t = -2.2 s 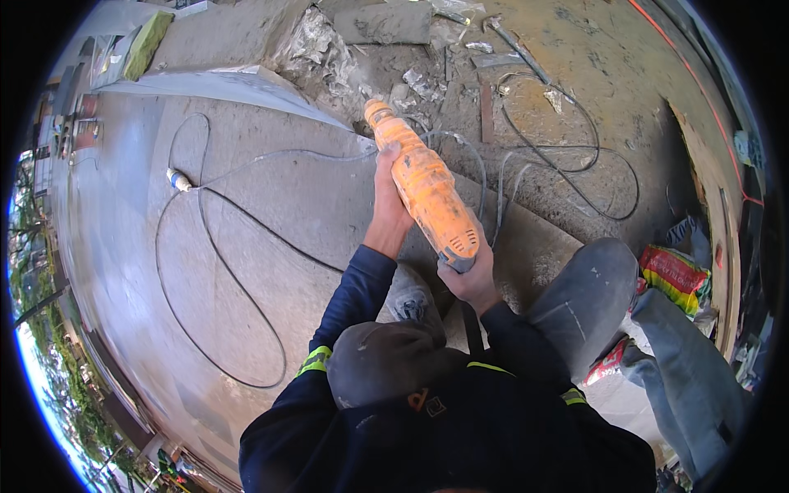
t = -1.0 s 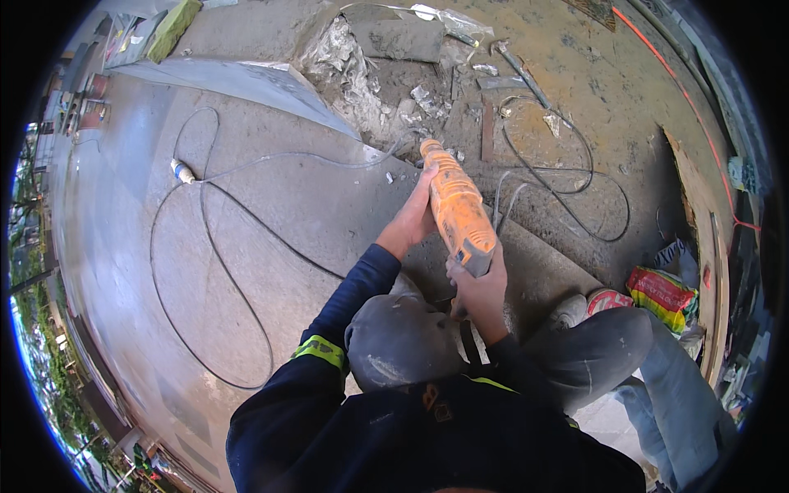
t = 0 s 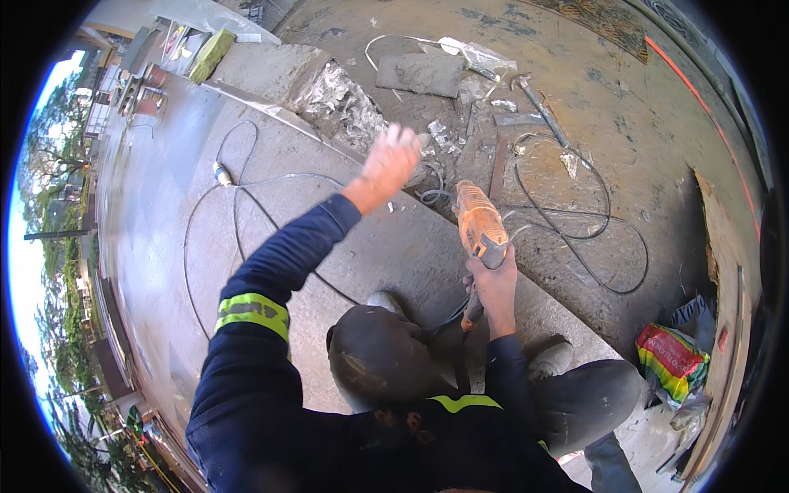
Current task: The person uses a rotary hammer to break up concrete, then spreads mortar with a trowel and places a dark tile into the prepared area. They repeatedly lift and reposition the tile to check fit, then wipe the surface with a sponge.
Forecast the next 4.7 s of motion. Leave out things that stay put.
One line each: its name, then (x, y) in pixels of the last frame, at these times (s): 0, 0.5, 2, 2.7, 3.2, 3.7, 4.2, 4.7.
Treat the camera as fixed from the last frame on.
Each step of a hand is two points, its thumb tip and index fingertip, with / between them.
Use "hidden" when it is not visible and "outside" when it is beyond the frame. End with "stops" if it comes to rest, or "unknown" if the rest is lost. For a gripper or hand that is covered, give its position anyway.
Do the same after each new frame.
orange rotary hammer: (481, 226) (490, 226) (514, 245) (673, 323) (623, 337) (638, 314) stops
handful of concrete rubble: (367, 96) (332, 81) (410, 211) (581, 204) (702, 377) (706, 303) hidden hidden
left hand: (403, 158)/(409, 141) (337, 108)/(339, 99) (410, 216)/(415, 210) (588, 201)/(594, 203) (706, 385)/(703, 384) (688, 339)/(693, 331) (413, 204)/(411, 203) (407, 186)/(402, 180)
right hand: (473, 260)/(492, 237) (486, 248)/(497, 241) (501, 263)/(509, 256) (681, 338)/(682, 326) (608, 355)/(602, 352) (679, 345)/(666, 346) (499, 180)/(498, 179) (398, 156)/(405, 150)

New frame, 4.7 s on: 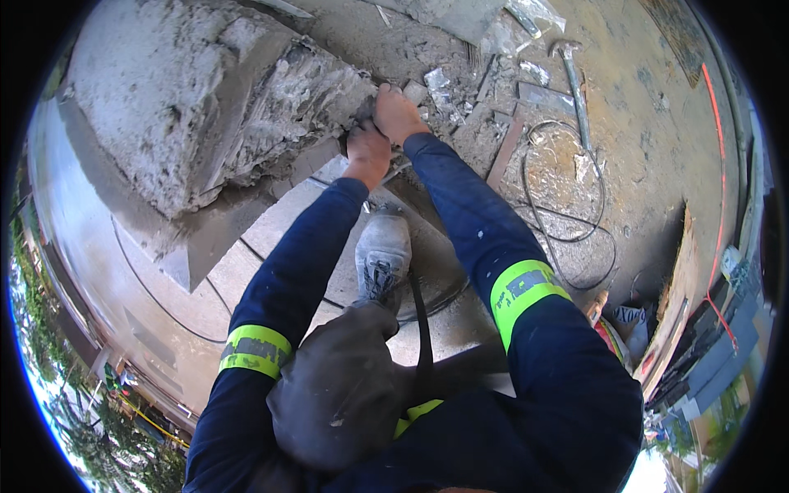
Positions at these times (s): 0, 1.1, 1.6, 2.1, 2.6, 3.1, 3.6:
handful of concrete and tile fragments: (364, 117) (416, 224) (415, 221) (415, 218) (398, 201) (379, 109) (427, 108)
left hand: (379, 143)/(372, 131) (415, 235)/(411, 229) (422, 230)/(422, 219) (421, 219)/(422, 210) (405, 201)/(405, 190) (394, 121)/(390, 114) (432, 113)/(434, 114)
right hand: (373, 106)/(382, 96) (388, 24)/(384, 40) (343, 21)/(344, 23) (418, 95)/(441, 79) (402, 125)/(422, 105) (430, 143)/(441, 131) (453, 157)/(456, 150)

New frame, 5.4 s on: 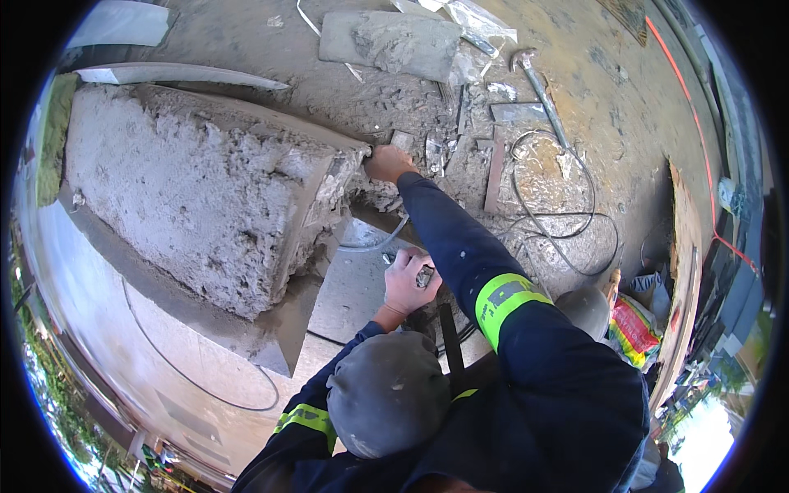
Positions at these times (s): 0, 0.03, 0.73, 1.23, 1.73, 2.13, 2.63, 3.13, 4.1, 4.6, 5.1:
handful of concrete and tile fragments: (423, 276) (425, 277) (430, 278) (425, 273) (424, 268) (429, 267) (422, 265) (471, 205) hidden hidden hidden
left hand: (434, 268)/(430, 261) (435, 269)/(431, 262) (436, 269)/(436, 261) (438, 278)/(435, 259) (435, 270)/(433, 254) (437, 265)/(435, 253) (439, 277)/(436, 260) (474, 214)/(464, 191) (33, 209)/(57, 163) (110, 40)/(99, 42) unknown
right hand: (370, 163)/(376, 161) (372, 164)/(376, 162) (376, 167)/(385, 163) (364, 169)/(373, 164) (373, 171)/(374, 169) (380, 169)/(389, 171) (368, 166)/(375, 162) (487, 195)/(472, 191) (368, 96)/(375, 90) (416, 179)/(417, 168) (398, 206)/(387, 199)

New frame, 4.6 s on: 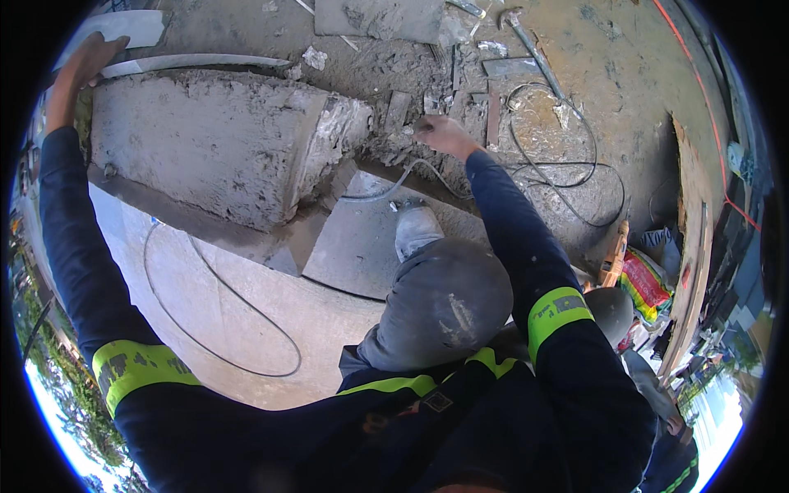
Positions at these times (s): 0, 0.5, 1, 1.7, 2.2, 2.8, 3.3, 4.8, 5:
dark rectangular tile: (117, 30) hidden hidden outside outside (503, 95) (386, 146) (345, 127) (351, 118)
right hand: (417, 137)/(418, 127) (403, 163)/(392, 159) (410, 172)/(408, 170) outside outside unknown

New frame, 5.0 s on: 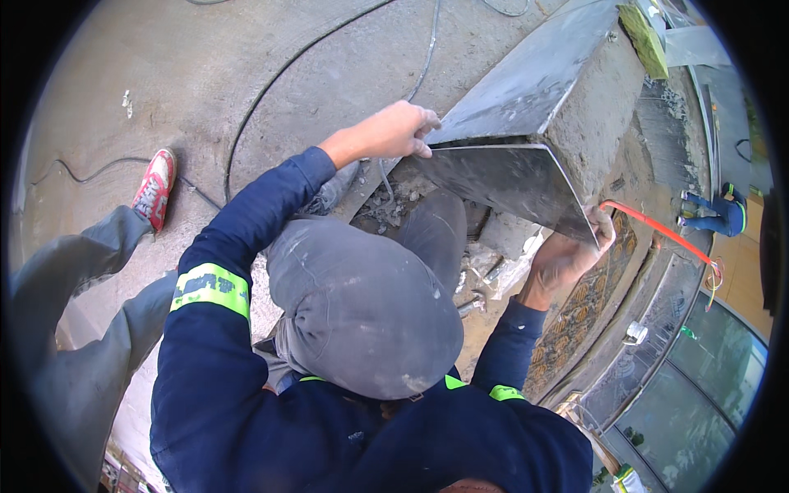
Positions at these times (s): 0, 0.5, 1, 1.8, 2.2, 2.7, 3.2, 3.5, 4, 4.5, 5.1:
dark rectangular tile: (508, 182) (507, 174) (519, 180) (507, 202) (468, 264) (399, 255) (418, 245) (412, 257) (428, 263) (430, 241) (499, 172)
left hand: (433, 150)/(438, 125) (446, 152)/(466, 124) (513, 152)/(555, 136) (491, 108)/(527, 76) (442, 258)/(445, 193) (393, 284)/(394, 279) (427, 242)/(412, 248) (442, 256)/(424, 269) (459, 278)/(445, 289) (455, 220)/(447, 232) (510, 172)/(479, 90)
right hand: (594, 233)/(598, 219) (586, 217)/(597, 216) (570, 204)/(589, 209) (574, 216)/(575, 200) (510, 289)/(505, 262) (438, 192)/(431, 189) (451, 194)/(447, 189) (444, 203)/(438, 199) (445, 207)/(440, 204) (454, 199)/(447, 196) (483, 173)/(459, 163)

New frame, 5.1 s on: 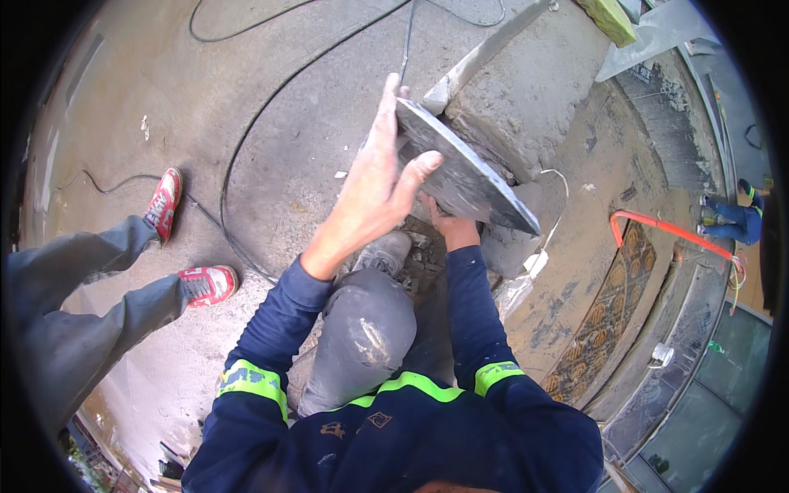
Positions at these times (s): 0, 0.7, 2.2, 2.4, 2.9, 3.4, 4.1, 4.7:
dark rectangular tile: (466, 176) (478, 169) (491, 179) (490, 180) (474, 186) (466, 197) (465, 197) (431, 172)
left hand: (434, 157)/(390, 83) (441, 148)/(403, 104) (402, 176)/(430, 191) (404, 177)/(430, 200) (391, 165)/(427, 182) (394, 169)/(416, 186) (392, 167)/(416, 185) (391, 162)/(400, 180)
right hand: (468, 186)/(443, 178) (516, 203)/(553, 177) (500, 161)/(508, 120) (500, 164)/(509, 126) (487, 170)/(503, 131) (479, 168)/(480, 127) (463, 163)/(469, 127) (441, 140)/(462, 131)

